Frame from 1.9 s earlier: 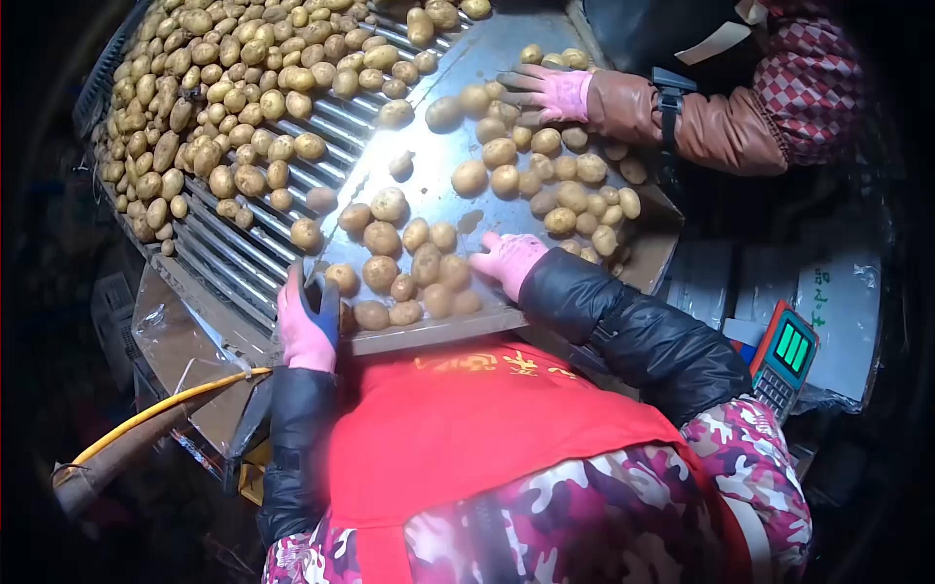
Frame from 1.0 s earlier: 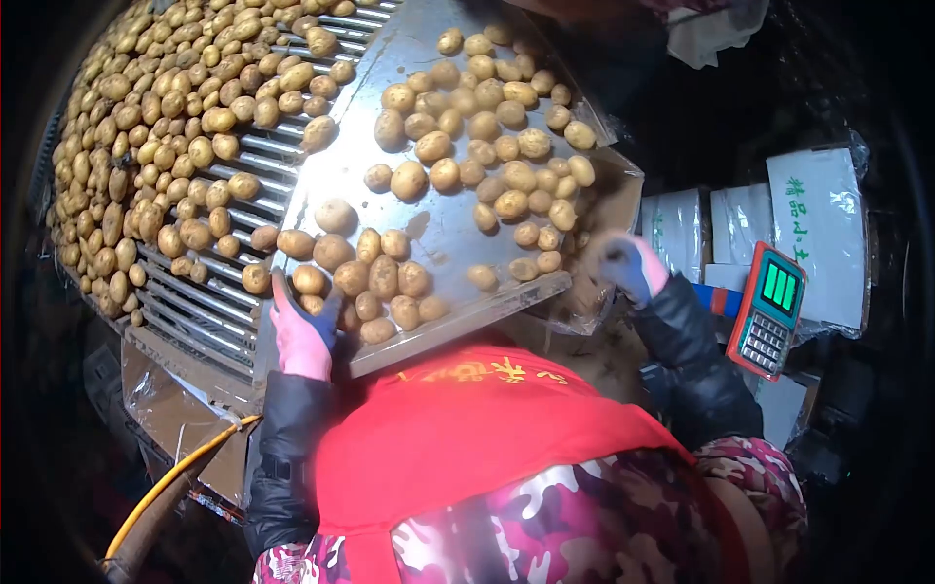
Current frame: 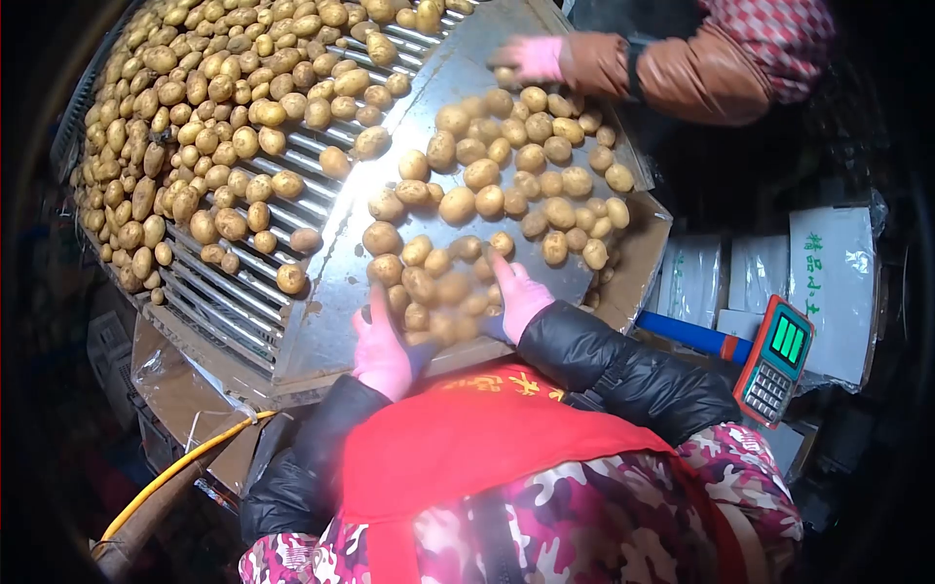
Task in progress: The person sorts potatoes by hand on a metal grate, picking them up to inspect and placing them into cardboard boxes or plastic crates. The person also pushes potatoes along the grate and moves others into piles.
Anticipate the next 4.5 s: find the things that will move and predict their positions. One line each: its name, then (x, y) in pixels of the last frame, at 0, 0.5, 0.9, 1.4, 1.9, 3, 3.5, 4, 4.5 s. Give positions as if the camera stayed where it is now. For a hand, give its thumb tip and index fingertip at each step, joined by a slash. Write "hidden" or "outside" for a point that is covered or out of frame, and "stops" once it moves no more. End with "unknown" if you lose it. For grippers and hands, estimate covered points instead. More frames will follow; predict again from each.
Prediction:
cluster of yellow potatoes: (441, 285) (424, 154) (433, 151) (433, 151) hidden hidden hidden hidden hidden
left hand: (434, 345)/(374, 283) (391, 181)/(346, 161) (494, 367)/(499, 332) (327, 290)/(307, 257) (428, 325)/(424, 303) (270, 356)/(249, 340) (269, 357)/(250, 342) (249, 372)/(220, 368) (245, 374)/(214, 370)
right hand: (490, 318)/(494, 251) (481, 174)/(491, 145) (569, 298)/(584, 288) (474, 275)/(466, 234) (435, 262)/(433, 256) (441, 314)/(443, 296) (365, 340)/(357, 331) (320, 363)/(328, 343) (364, 360)/(369, 351)

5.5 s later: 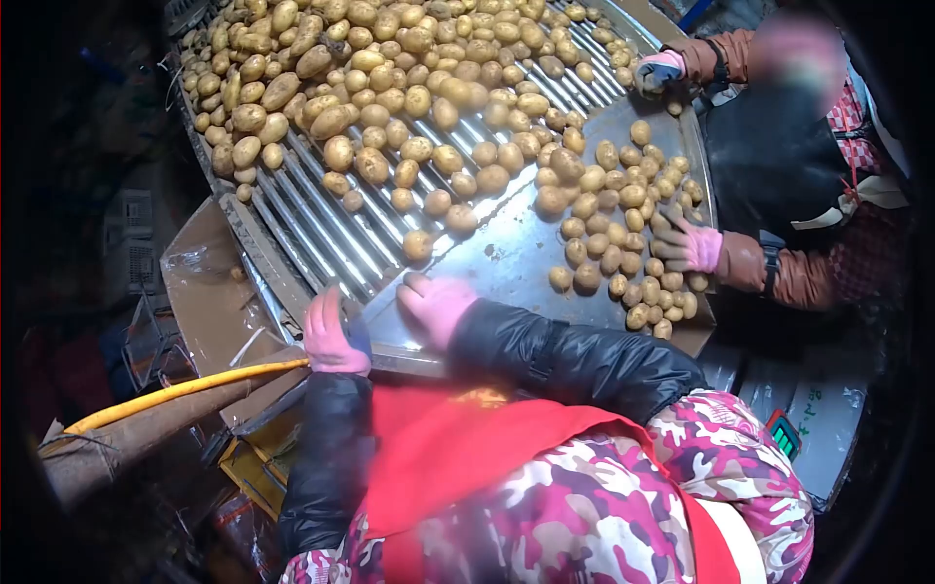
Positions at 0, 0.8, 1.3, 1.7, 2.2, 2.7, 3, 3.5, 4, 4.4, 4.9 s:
heap of yellow potatoes: hidden hidden hidden hidden (321, 82) (321, 82) (321, 82) (362, 67) (468, 154) (485, 187) (400, 162)
left hand: (351, 311)/(330, 286) (360, 315)/(342, 287) (367, 311)/(356, 288) (397, 296)/(380, 269) (392, 285)/(381, 275) (309, 57)/(278, 42) (250, 28)/(227, 33) (337, 10)/(337, 23) (489, 124)/(470, 100) (246, 74)/(235, 76) (317, 90)/(310, 89)
right hand: (417, 322)/(402, 293) (401, 322)/(386, 283) (455, 322)/(450, 314) (530, 352)/(525, 333) (525, 336)/(520, 318) (520, 279)/(519, 239) (526, 275)/(525, 247) (531, 273)/(524, 248) (525, 285)/(533, 238) (539, 272)/(529, 236) (540, 275)/(533, 238)

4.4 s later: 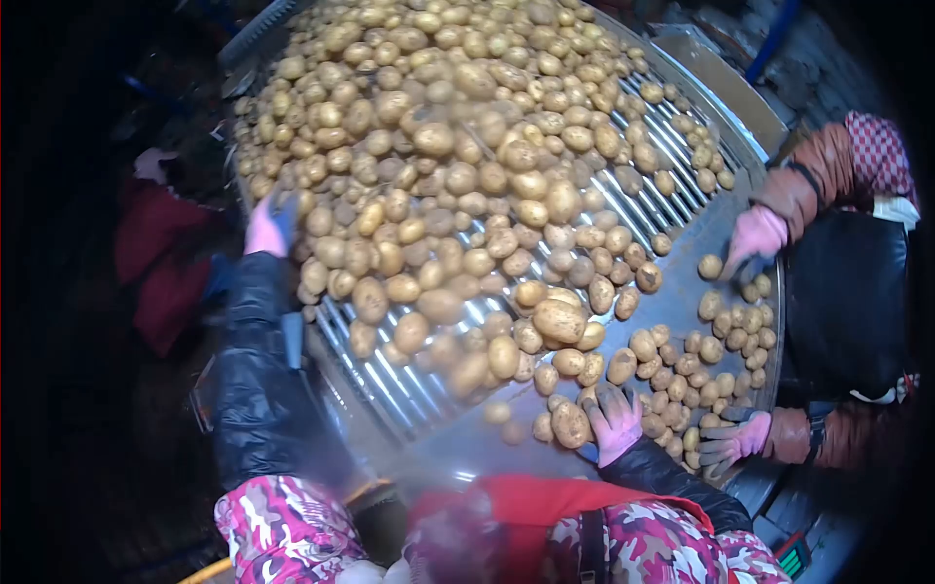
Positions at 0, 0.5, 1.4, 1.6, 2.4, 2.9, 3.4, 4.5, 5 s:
heap of yellow potatoes: (548, 343) (463, 312) (473, 353) (507, 362) (495, 357) (544, 347) (544, 384) (518, 387) (526, 392)
left hand: (293, 197)/(284, 190) (372, 219)/(367, 207) (349, 260)/(321, 248) (438, 300)/(405, 280) (494, 437)/(473, 398) (549, 431)/(553, 384) (426, 296)/(399, 260) (480, 465)/(471, 440) (477, 468)/(471, 447)
right hand: (588, 433)/(584, 403) (588, 435)/(587, 405) (588, 435)/(588, 403) (584, 441)/(590, 402) (493, 418)/(480, 382) (588, 279)/(578, 254) (588, 413)/(601, 365) (557, 501)/(559, 473) unknown

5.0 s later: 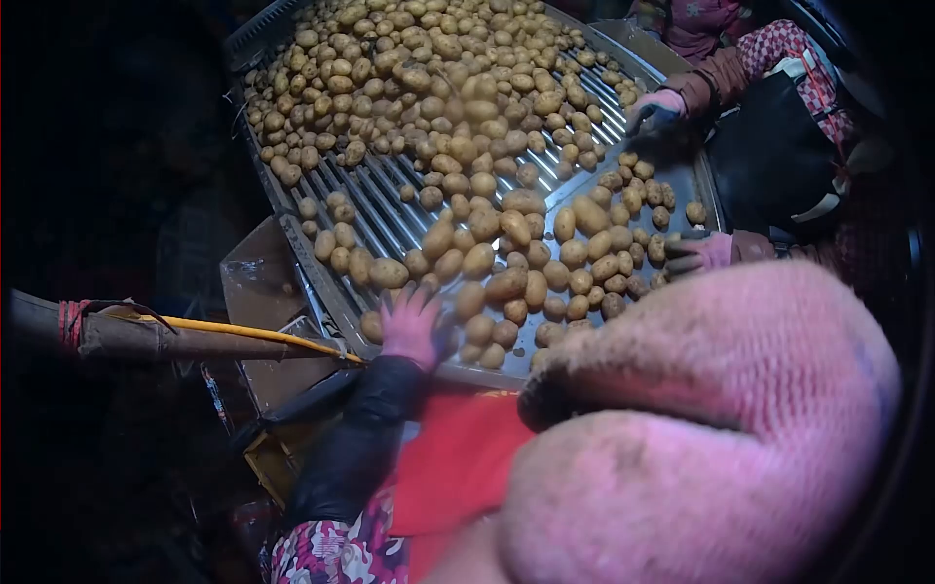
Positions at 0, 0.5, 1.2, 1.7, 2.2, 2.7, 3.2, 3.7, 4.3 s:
large oval potato: (387, 273) (387, 273) (387, 273) (387, 273) (387, 273) (386, 245) (432, 254) (400, 261) (205, 414)
round brown potato: hidden hidden hidden hidden (513, 203) (527, 203) (463, 243) (459, 238) hidden
left hand: (445, 326)/(439, 300) (448, 320)/(440, 300) (448, 319)/(439, 299) (452, 325)/(440, 298) (463, 304)/(450, 276) (395, 236)/(386, 225) (444, 260)/(416, 244) (410, 267)/(394, 245) (181, 408)/(190, 414)
right hand: (549, 523)/(537, 518) (510, 562)/(525, 554) (513, 266)/(546, 254) (541, 314)/(545, 297) (518, 214)/(510, 188) (522, 206)/(528, 198) (471, 260)/(451, 230) (473, 250)/(459, 217) (527, 218)/(520, 206)

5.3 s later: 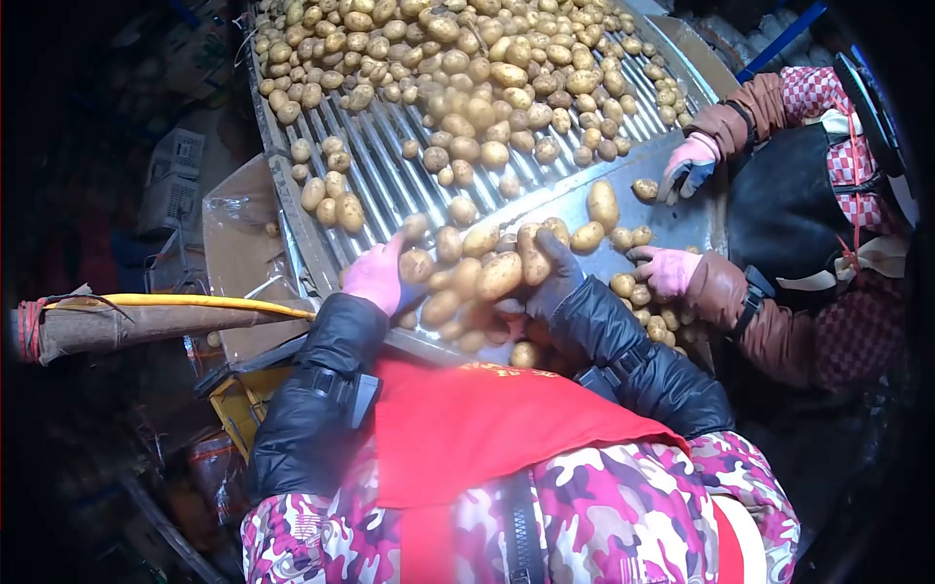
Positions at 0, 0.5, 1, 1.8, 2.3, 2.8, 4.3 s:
handful of large potatoes: (475, 270) (463, 281) (382, 328) (174, 359) hidden hidden hidden
left hand: (420, 290)/(405, 240) (406, 264)/(447, 259) (359, 303)/(385, 290) (163, 371)/(169, 356) (346, 335)/(346, 320) (379, 134)/(349, 113) (450, 176)/(446, 159)
right hand: (541, 231)/(492, 241) (516, 243)/(470, 255) (407, 322)/(410, 284) (431, 312)/(425, 298) (445, 350)/(425, 315) (524, 311)/(525, 268) (540, 289)/(545, 253)

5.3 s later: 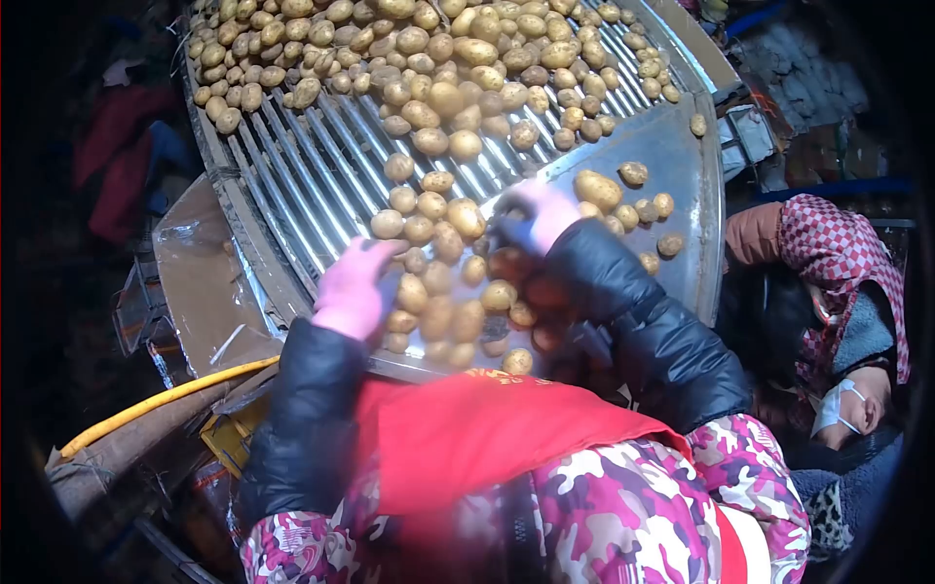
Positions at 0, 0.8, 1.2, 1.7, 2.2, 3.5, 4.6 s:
handful of potatoes: (435, 299) (435, 299) (426, 308) (416, 323) (410, 337) hidden hidden
left hand: (397, 274)/(406, 244) (404, 265)/(410, 261) (364, 318)/(400, 301) (344, 345)/(382, 324) (345, 365)/(367, 347) (156, 383)/(154, 382) (418, 339)/(405, 328)
right hand: (497, 228)/(499, 216) (502, 252)/(493, 229) (457, 279)/(442, 236) (480, 294)/(479, 277) (393, 395)/(374, 344) (506, 270)/(474, 287) (615, 348)/(598, 335)

